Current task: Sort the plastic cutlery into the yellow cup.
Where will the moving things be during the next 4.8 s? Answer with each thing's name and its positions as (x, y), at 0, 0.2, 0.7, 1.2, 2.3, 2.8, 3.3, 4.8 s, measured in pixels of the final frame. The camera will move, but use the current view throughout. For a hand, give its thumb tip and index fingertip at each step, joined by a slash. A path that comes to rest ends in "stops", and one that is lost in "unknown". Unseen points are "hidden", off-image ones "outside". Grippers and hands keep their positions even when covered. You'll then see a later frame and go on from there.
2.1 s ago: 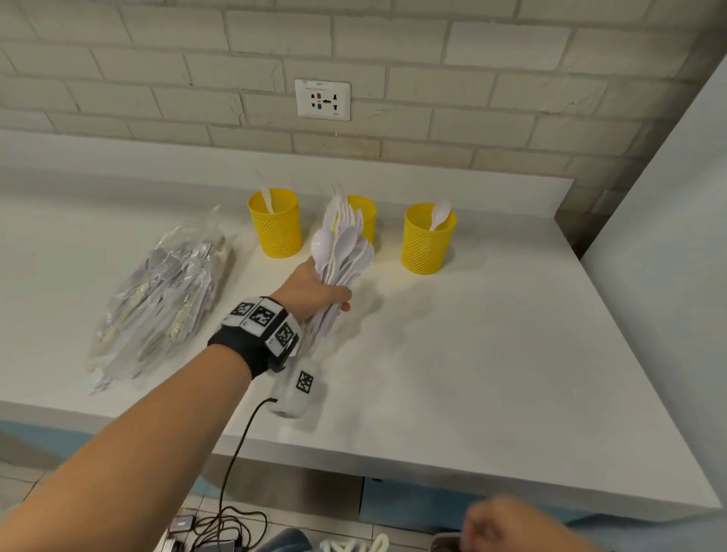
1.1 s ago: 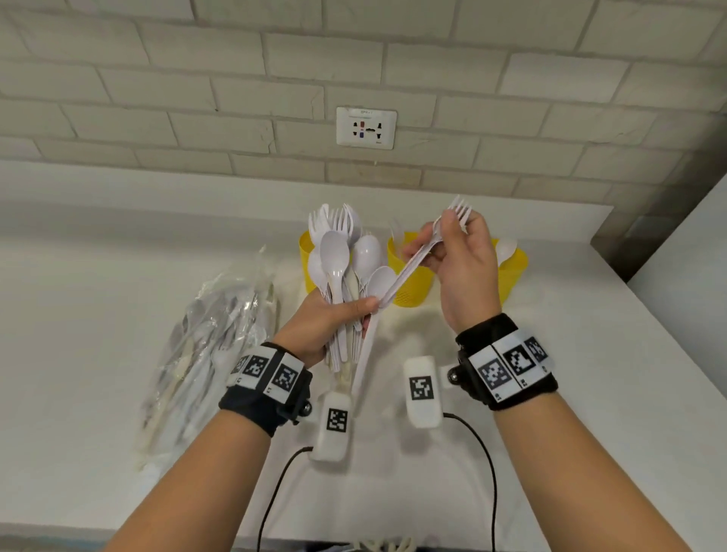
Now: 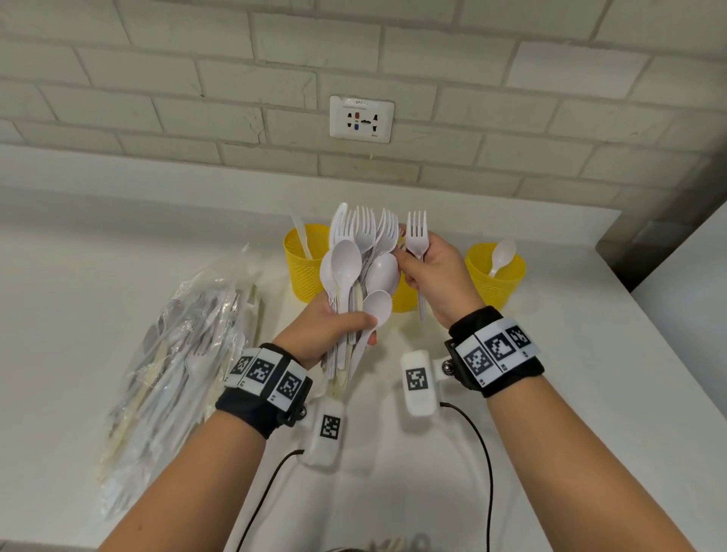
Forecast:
bunch of white plastic cutlery: (353, 279) (351, 278) (341, 276) (328, 280) (329, 268) (323, 268) (328, 267) (321, 267)
white plastic fork: (419, 259) (417, 256) (434, 220) (453, 208) hidden hidden hidden hidden
white plastic fork: hidden (382, 247) (401, 229) (436, 200) hidden hidden hidden hidden
white plastic spoon: hidden hidden hidden hidden (360, 252) (392, 244) (512, 237) (474, 257)
left hand: (375, 320)/(377, 307) (377, 317)/(376, 303) (368, 314)/(366, 303) (346, 318)/(345, 311) (358, 299)/(355, 278) (348, 299)/(346, 280) (357, 297)/(356, 282) (360, 308)/(366, 286)
right hand: (394, 247)/(390, 233) (393, 241)/(393, 242) (410, 202)/(410, 191) (467, 179)/(464, 167) (346, 257)/(362, 268) (396, 219)/(398, 225) (506, 227)/(524, 219) (341, 282)/(349, 278)

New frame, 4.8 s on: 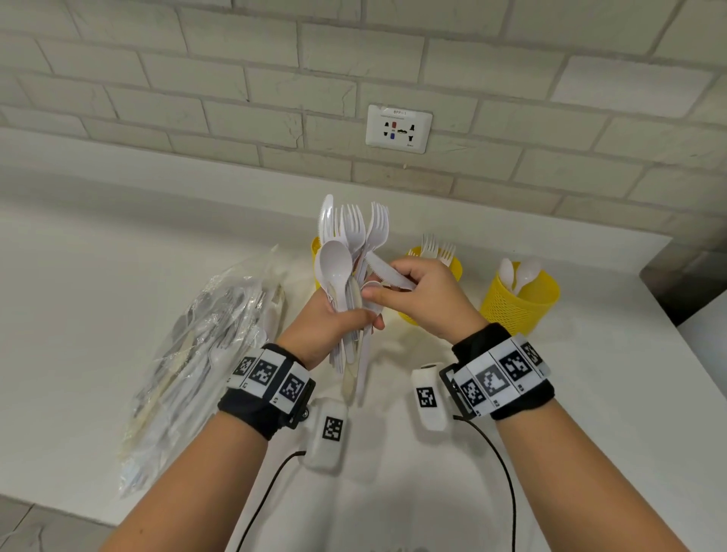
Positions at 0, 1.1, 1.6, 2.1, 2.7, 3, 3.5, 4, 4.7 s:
bunch of white plastic cutlery: (345, 273) (306, 257) (286, 250) (239, 244) (275, 261) (324, 258) (369, 286) (352, 292) (272, 270)
white plastic knife: (391, 273) (438, 199) (341, 229) (321, 243) (321, 243) (321, 243) (321, 243) (321, 243) hidden
cream plastic knife: hidden (390, 222) (333, 326) (289, 409) (330, 351) (391, 258) (393, 219) (395, 170) (376, 182)
white plastic knife: hidden hidden hidden hidden hidden (299, 218) (363, 239) (365, 222) (357, 199)
left hand: (381, 318)/(389, 296) (348, 288)/(338, 258) (323, 278)/(327, 270) (283, 265)/(284, 280) (310, 292)/(305, 312) (353, 291)/(346, 302) (387, 326)/(384, 326) (367, 331)/(363, 332) (303, 294)/(297, 306)
right hand: (363, 290)/(372, 287) (430, 170)/(412, 173) (328, 237)/(329, 227) (287, 365)/(326, 364) (337, 360)/(352, 364) (384, 268)/(385, 272) (368, 215)/(397, 247) (381, 193)/(381, 207) (360, 177)/(352, 174)

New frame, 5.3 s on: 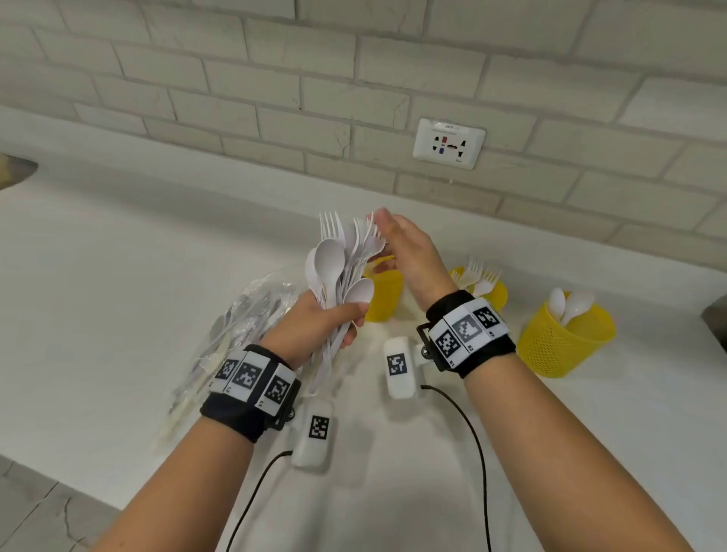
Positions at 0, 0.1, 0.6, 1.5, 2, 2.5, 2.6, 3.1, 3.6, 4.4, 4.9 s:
bunch of white plastic cutlery: (337, 279) (349, 282) (386, 291) (389, 282) (379, 275) (392, 277) (388, 273) (407, 287) (417, 293) (431, 307) (406, 306)
small bunch of white plastic forks: (366, 248) (381, 246) (469, 253) hidden hidden hidden hidden hidden hidden hidden hidden
white plastic spoon: hidden hidden (406, 310) (413, 292) (491, 280) (465, 303) (477, 296) (622, 279) (627, 268) hidden hidden
white plastic spoon: hidden hidden hidden hidden (399, 292) (424, 287) (437, 285) (614, 285) (596, 288) hidden hidden
white plastic fork: hidden hidden hidden hidden hidden hidden hidden (430, 244) (445, 253) (472, 285) (542, 263)
left hand: (364, 307)/(360, 312) (376, 309)/(372, 315) (415, 318)/(418, 307) (425, 310)/(425, 304) (408, 295)/(406, 302) (422, 295)/(428, 293) (418, 291)/(425, 296) (439, 301)/(425, 316) (447, 313)/(446, 318) (459, 335)/(459, 329) (432, 323)/(435, 324)
right hand: (373, 213)/(367, 222) (362, 242)/(373, 229) (515, 230)/(518, 193) (405, 294)/(417, 292) (502, 241)/(490, 231) (437, 269)/(440, 278) (469, 248)/(465, 256) (646, 245)/(645, 244) (632, 260)/(613, 246) (493, 261)/(476, 254) (631, 199)/(599, 207)

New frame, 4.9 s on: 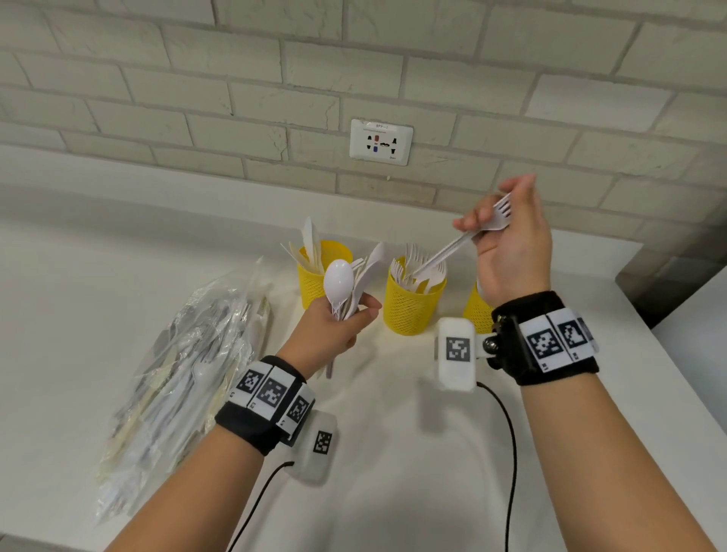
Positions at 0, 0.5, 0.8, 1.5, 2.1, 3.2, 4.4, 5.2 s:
bunch of white plastic cutlery: (346, 296) (361, 306) (342, 292) (260, 271) (321, 280) (349, 274) hidden hidden
pair of white plastic forks: hidden (393, 270) (389, 248) (313, 245) hidden hidden hidden hidden
pair of white plastic spoons: hidden hidden hidden (266, 246) (338, 252) (405, 226) (511, 257) (502, 274)
left hand: (373, 309)/(375, 309) (387, 343)/(390, 332) (370, 320)/(375, 317) (289, 276)/(296, 291) (349, 295)/(346, 298) (365, 278)/(369, 292) (345, 244)/(344, 237) (311, 263)/(322, 247)
right hand: (523, 178)/(498, 187) (368, 290)/(347, 285) (364, 245)/(360, 242) (303, 249)/(312, 233) (331, 248)/(341, 241) (380, 230)/(390, 235) (492, 254)/(503, 249) (452, 251)/(457, 237)

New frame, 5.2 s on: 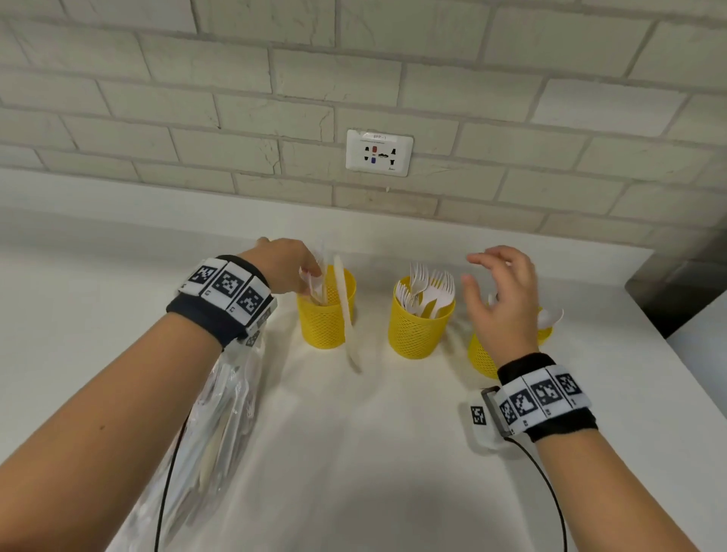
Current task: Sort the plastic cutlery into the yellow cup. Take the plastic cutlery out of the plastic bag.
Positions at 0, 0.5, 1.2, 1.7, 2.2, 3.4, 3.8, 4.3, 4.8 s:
clear plastic bag of cutlery: (210, 432) (210, 432) (210, 432) (210, 432) (210, 432) (210, 432) (210, 432) (224, 493) (425, 504)
pair of white plastic forks: hidden hidden hidden (309, 242) (316, 202) (425, 278) hidden hidden hidden
cream plastic knife: (345, 313) hidden hidden (362, 291) (335, 271) stops
left hand: (311, 288)/(321, 270) (326, 286)/(325, 280) (331, 288)/(335, 274) (307, 205)/(317, 207) (313, 155)/(325, 159) (435, 271)/(438, 251) (281, 310)/(248, 278) (227, 395)/(238, 396) (381, 369)/(394, 379)
right hand: (464, 275)/(468, 259) (334, 356)/(368, 342) (367, 351)/(359, 349) (356, 277)/(350, 247) (347, 276)/(354, 252) (389, 309)/(434, 269) (399, 315)/(447, 268) (332, 347)/(322, 314) (471, 394)/(472, 386)

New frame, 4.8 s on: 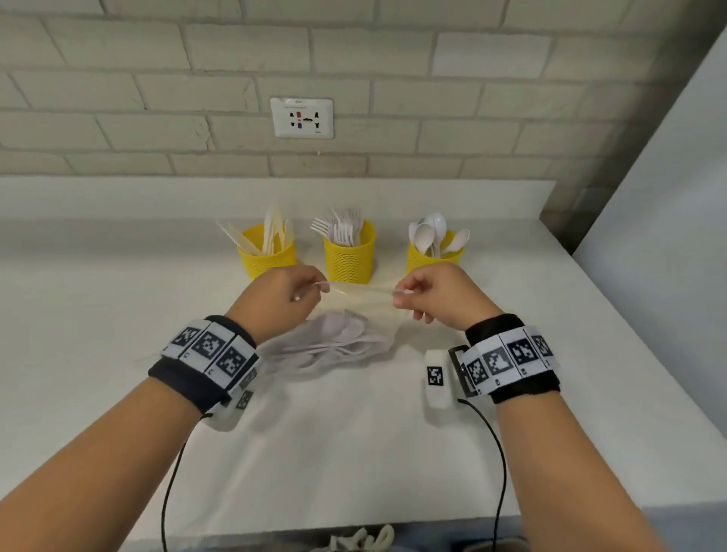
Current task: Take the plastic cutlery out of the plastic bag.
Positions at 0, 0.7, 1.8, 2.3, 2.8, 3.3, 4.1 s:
clear plastic bag of cutlery: (327, 338) (410, 323) (391, 327) (389, 330) (393, 340) (392, 348) (398, 353)
left hand: (317, 290)/(328, 296) (363, 290)/(365, 294) (371, 317)/(341, 346) (357, 324)/(349, 319) (380, 382)/(389, 338) (373, 393)/(374, 336) (388, 404)/(388, 337)
right hand: (394, 301)/(396, 296) (506, 281)/(502, 273) (407, 318)/(443, 336) (421, 358)/(427, 304) (420, 358)/(424, 334) (429, 358)/(419, 351) (444, 358)/(446, 327)

